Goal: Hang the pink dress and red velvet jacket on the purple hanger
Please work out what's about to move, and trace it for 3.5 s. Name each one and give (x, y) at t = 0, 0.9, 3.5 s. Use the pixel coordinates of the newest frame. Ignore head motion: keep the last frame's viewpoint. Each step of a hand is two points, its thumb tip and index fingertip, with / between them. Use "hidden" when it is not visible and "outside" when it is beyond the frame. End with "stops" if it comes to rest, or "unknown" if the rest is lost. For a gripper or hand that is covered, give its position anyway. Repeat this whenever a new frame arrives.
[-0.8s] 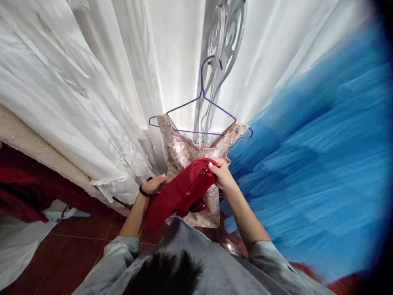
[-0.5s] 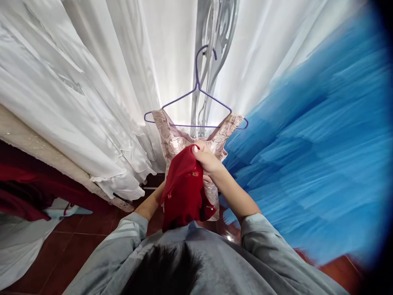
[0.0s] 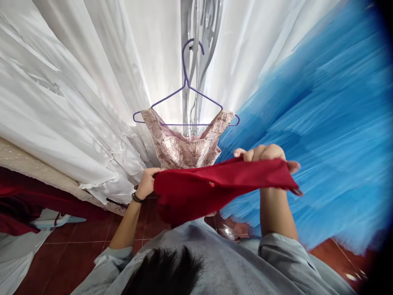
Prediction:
red velvet jacket: (212, 187) (190, 177) hidden
pink brocade dress: (187, 154) (187, 154) (174, 161)
left hand: (167, 174)/(162, 179) (169, 187)/(161, 189) unknown
right hand: (289, 160)/(258, 166) (217, 140)/(205, 130) (210, 125)/(208, 134)

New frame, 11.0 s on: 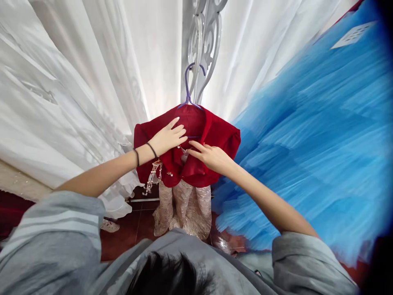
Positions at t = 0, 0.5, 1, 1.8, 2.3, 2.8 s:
red velvet jacket: (187, 147) (187, 151) (190, 151) (188, 148) (188, 149) (196, 144)
left hand: (178, 138)/(182, 145) (184, 122)/(178, 125) (181, 136)/(183, 128) (172, 139)/(171, 137) (176, 138)/(176, 140) (180, 122)/(179, 123)
right hand: (202, 154)/(190, 150) (196, 146)/(194, 150) (184, 140)/(178, 132) unknown

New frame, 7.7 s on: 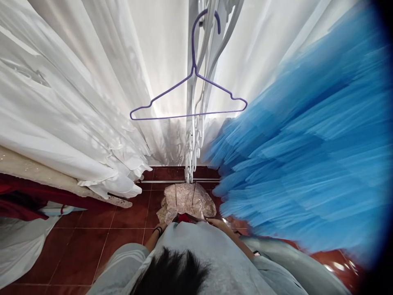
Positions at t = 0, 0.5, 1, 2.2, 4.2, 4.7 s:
pink brocade dress: hidden hidden (166, 186) (189, 180) (191, 170) (188, 169)
purple hanger: (193, 84) (193, 84) (193, 84) (193, 84) (193, 94) (193, 88)

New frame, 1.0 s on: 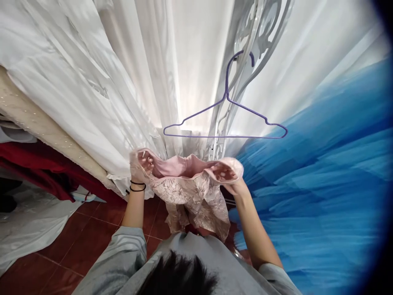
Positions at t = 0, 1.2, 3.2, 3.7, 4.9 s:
pink brocade dress: (190, 190) (213, 188) (214, 180) (208, 180) (202, 181)
left hand: (141, 154)/(144, 155) (172, 129)/(169, 118) (173, 123)/(169, 126) (180, 179)/(180, 170) unknown
right hand: (223, 171)/(219, 167) (224, 182)/(223, 172) unknown

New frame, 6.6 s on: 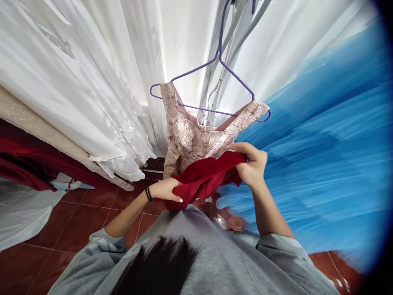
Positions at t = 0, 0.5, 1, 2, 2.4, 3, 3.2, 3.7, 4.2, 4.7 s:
red velvet jacket: (203, 179) (151, 157) (129, 124) (233, 35) hidden hidden (245, 101) (238, 104) (274, 92) (275, 86)
pink brocade dress: (196, 143) (196, 143) (195, 155) (210, 152) (219, 158) stops
purple hanger: (217, 70) (217, 70) (214, 75) (221, 70) (235, 58) stops
left hand: (183, 203)/(178, 195) (138, 126)/(138, 130) (123, 59)/(116, 62) (191, 75)/(189, 82) (196, 77)/(184, 85) (194, 75)/(189, 75) (200, 82)/(198, 74) (181, 83)/(188, 74) (190, 80)/(187, 80) (193, 84)/(191, 69)
right hand: (233, 158)/(225, 149) (201, 145)/(198, 136) (248, 103)/(246, 114) (271, 104)/(246, 125) unknown

